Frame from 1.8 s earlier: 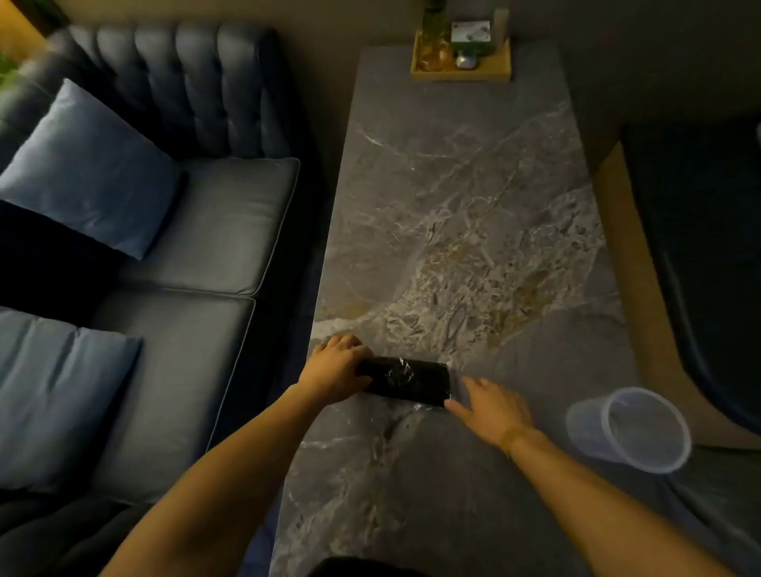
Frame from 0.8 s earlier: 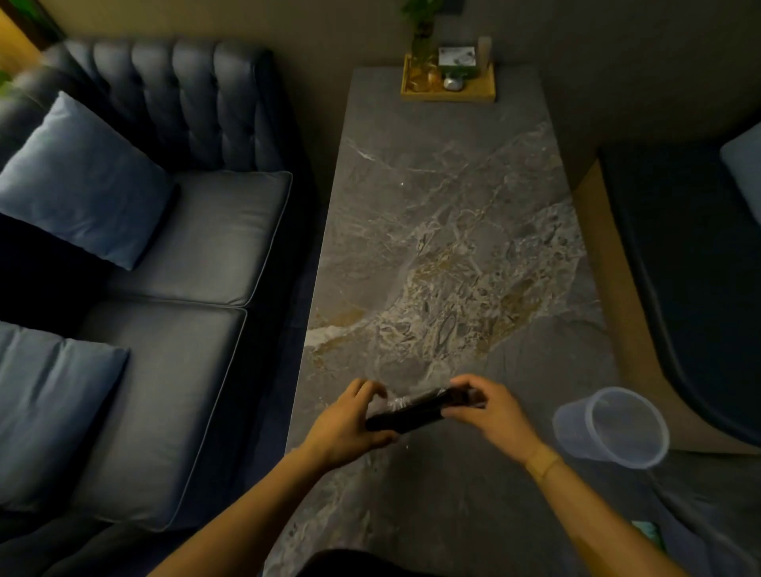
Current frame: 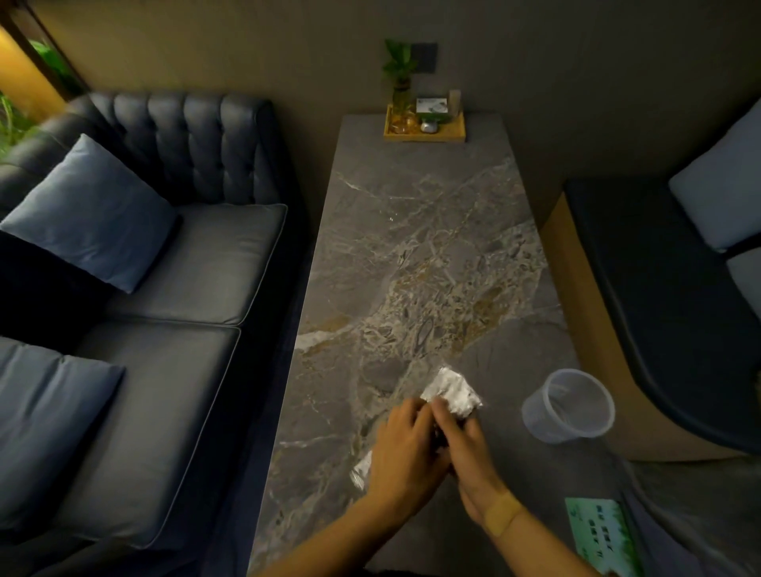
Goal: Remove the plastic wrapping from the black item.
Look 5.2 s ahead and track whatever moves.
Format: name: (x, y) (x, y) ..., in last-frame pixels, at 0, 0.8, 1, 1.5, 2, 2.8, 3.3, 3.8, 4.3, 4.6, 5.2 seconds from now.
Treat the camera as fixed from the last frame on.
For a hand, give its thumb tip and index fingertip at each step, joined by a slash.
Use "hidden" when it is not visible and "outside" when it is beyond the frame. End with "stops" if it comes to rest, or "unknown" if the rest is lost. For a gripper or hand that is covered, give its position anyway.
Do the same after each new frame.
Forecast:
bundle of black straws: (435, 435) (455, 492) (456, 492) (446, 476) (449, 477) (411, 457) (407, 425) (416, 403) (425, 420) (422, 434) (431, 410)
clear plastic wrapping: (438, 410) (454, 474) (454, 478) (439, 450) (441, 449) (418, 446) (420, 417) (421, 400) (433, 404) (428, 415) (435, 399)
left hand: (454, 443)/(446, 408) (425, 422)/(432, 405) (418, 426)/(425, 407) (393, 355)/(396, 365) (411, 385)/(409, 383) (430, 403)/(433, 391) (409, 381)/(416, 376) (412, 369)/(413, 372) (419, 362)/(403, 347) (432, 370)/(425, 375) (390, 361)/(390, 366)
right hand: (431, 403)/(429, 402) (429, 458)/(426, 409) (431, 473)/(426, 412) (426, 470)/(417, 422) (423, 464)/(417, 417) (429, 391)/(430, 388) (462, 380)/(460, 374) (465, 391)/(462, 353) (427, 376)/(431, 375) (416, 391)/(429, 386) (476, 361)/(482, 363)

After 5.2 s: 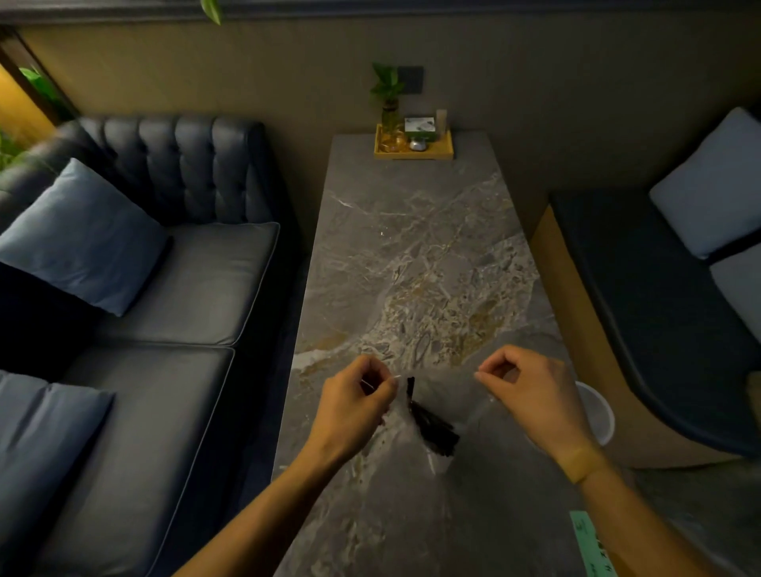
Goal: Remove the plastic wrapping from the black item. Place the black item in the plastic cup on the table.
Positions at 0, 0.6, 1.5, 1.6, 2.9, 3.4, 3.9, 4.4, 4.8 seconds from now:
bundle of black straws: (434, 428) (474, 451) (445, 427) (441, 418) (453, 370) (485, 375) (500, 362) (523, 372) (535, 378)
clear plastic wrapping: (438, 416) (466, 459) (448, 421) (447, 414) (530, 394) (543, 388) (566, 372) (590, 374) (596, 366)
left hand: (392, 380)/(392, 385) (465, 425)/(456, 427) (379, 442)/(386, 430) (375, 435)/(383, 424) (423, 364)/(429, 352) (448, 342)/(459, 334) (491, 320)/(501, 314) (546, 314)/(562, 308) (588, 301)/(598, 295)
right hand: (477, 376)/(483, 378) (437, 363)/(459, 410) (493, 384)/(503, 395) (508, 380)/(516, 388) (628, 392)/(627, 397) (635, 394)/(638, 397) (655, 397)/(660, 401) (666, 416)/(669, 418) (662, 422)/(661, 423)

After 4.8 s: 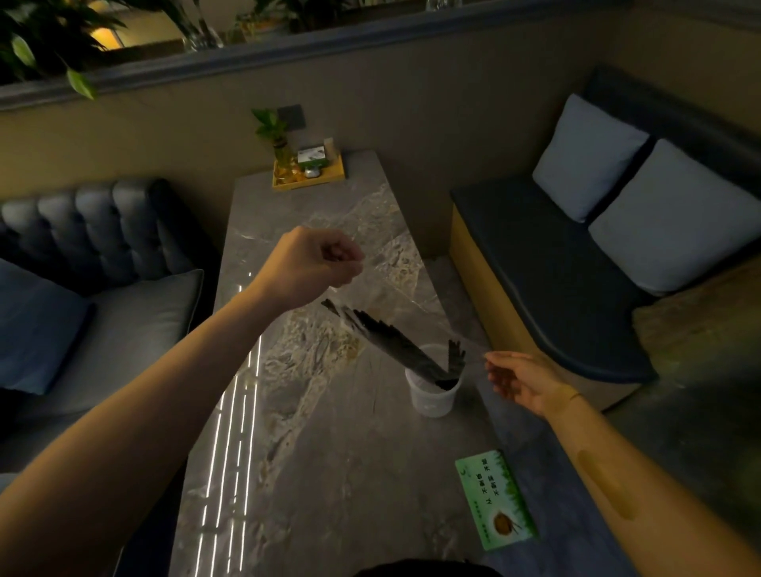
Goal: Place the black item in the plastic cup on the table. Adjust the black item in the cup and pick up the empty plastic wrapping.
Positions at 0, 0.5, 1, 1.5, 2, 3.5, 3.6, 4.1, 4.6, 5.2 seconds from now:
bundle of black straws: (402, 350) (434, 364) stops
clear plastic wrapping: (402, 321) (407, 314) (404, 294) (402, 277) (346, 271) (270, 519) (268, 515) (284, 493) stops
left hand: (355, 267)/(358, 260) (380, 256)/(381, 250) (386, 229)/(388, 227) (387, 196)/(389, 193) (298, 181)/(299, 177) (180, 529)/(180, 526) (177, 523)/(176, 521) (301, 458)/(303, 449) (387, 417)/(383, 401) (442, 360)/(417, 317)
right hand: (487, 358)/(484, 359) (482, 365)/(482, 368) (475, 360)/(474, 361) (482, 347)/(479, 346) (462, 320)/(457, 318) (330, 448)/(334, 438) (331, 446)/(338, 434) (413, 449)/(417, 441) (507, 415)/(507, 404) (436, 380)/(447, 336)

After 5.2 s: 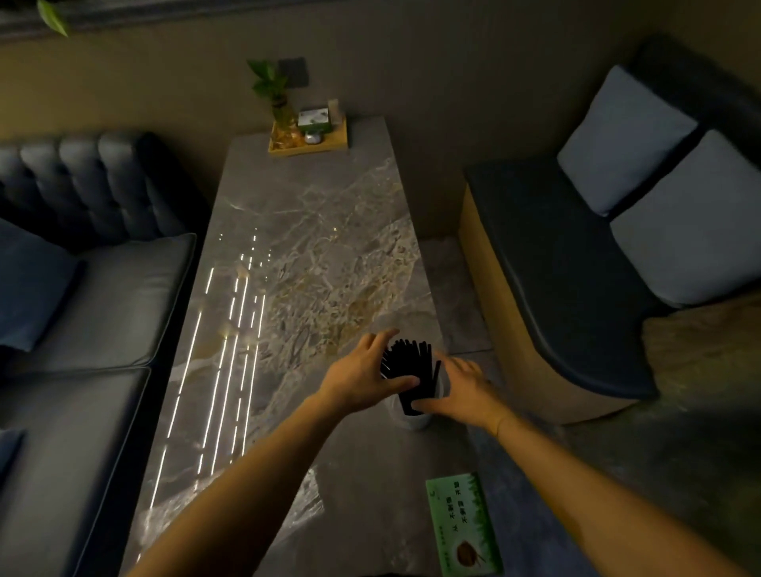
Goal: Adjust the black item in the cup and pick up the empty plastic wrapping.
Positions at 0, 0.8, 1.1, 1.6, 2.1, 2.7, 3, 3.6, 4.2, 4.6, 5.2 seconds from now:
bundle of black straws: (411, 376) (417, 374) (415, 375) (409, 381) (405, 383) (413, 387) (402, 377) (396, 383) stops
left hand: (418, 382)/(398, 327) (438, 370)/(423, 352) (436, 372)/(423, 355) (430, 389)/(416, 349) (427, 399)/(405, 340) (420, 392)/(414, 350) (408, 380)/(403, 350) (407, 388)/(396, 339) (382, 423)/(355, 383) (349, 483)/(345, 473) (241, 557)/(236, 537)
right hand: (411, 401)/(432, 347) (406, 391)/(415, 356) (402, 382)/(406, 354) (402, 377)/(406, 360) (398, 376)/(397, 358) (393, 378)/(399, 358) (396, 396)/(403, 357) (389, 396)/(400, 351) (404, 416)/(430, 352) (463, 467)/(465, 450) (376, 492)/(374, 472)

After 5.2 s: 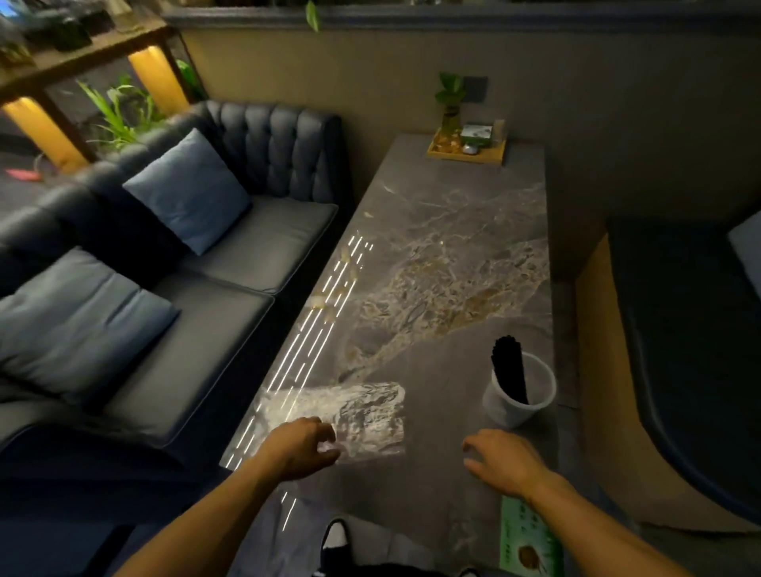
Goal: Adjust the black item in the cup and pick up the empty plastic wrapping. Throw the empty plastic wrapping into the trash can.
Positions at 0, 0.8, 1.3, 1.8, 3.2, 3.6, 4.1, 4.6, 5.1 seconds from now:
clear plastic wrapping: (337, 422) (343, 430) (349, 438) (361, 456) outside outside outside hidden hidden
left hand: (339, 451)/(334, 437) (283, 411)/(290, 381) (287, 424)/(286, 420) (289, 453)/(293, 450) outside outside outside unknown
right hand: (462, 455)/(461, 441) (384, 454)/(407, 473) (370, 452)/(372, 458) (368, 477)/(371, 470) outside unknown

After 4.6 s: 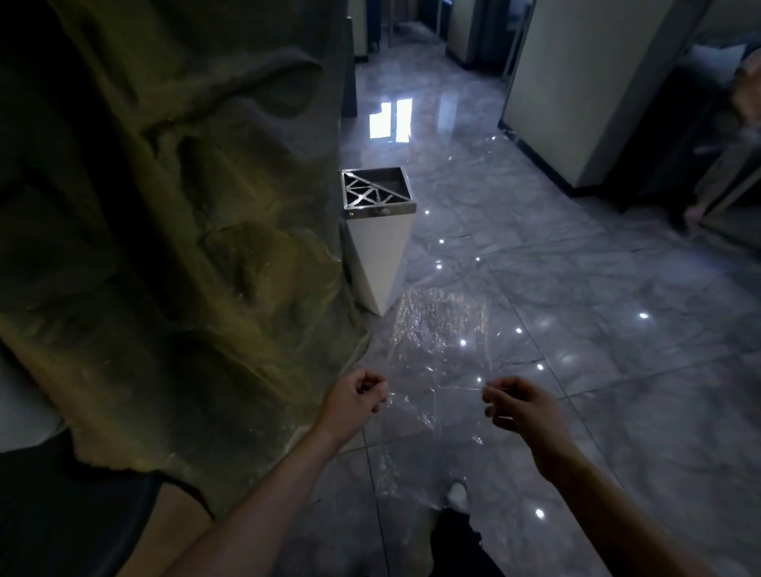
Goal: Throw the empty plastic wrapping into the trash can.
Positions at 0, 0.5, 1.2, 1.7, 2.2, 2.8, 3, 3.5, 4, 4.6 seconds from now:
clear plastic wrapping: (435, 393) (496, 309) (488, 232) (472, 197) (486, 160) (485, 127) (470, 120) (429, 112) (403, 116) (414, 137)
left hand: (382, 387)/(383, 387) (450, 306)/(452, 307) (450, 237)/(454, 233) (438, 200)/(441, 198) (458, 164)/(459, 165) (462, 134)/(464, 132) (449, 131)/(450, 129) (415, 125)/(416, 122) (399, 130)/(401, 127) (418, 144)/(414, 148)
right hand: (486, 393)/(486, 391) (540, 305)/(541, 305) (522, 225)/(522, 226) (500, 188)/(501, 189) (512, 151)/(511, 153) (506, 118)/(505, 119) (490, 112)/(489, 114) (443, 100)/(440, 101) (405, 103)/(402, 104) (400, 128)/(392, 130)

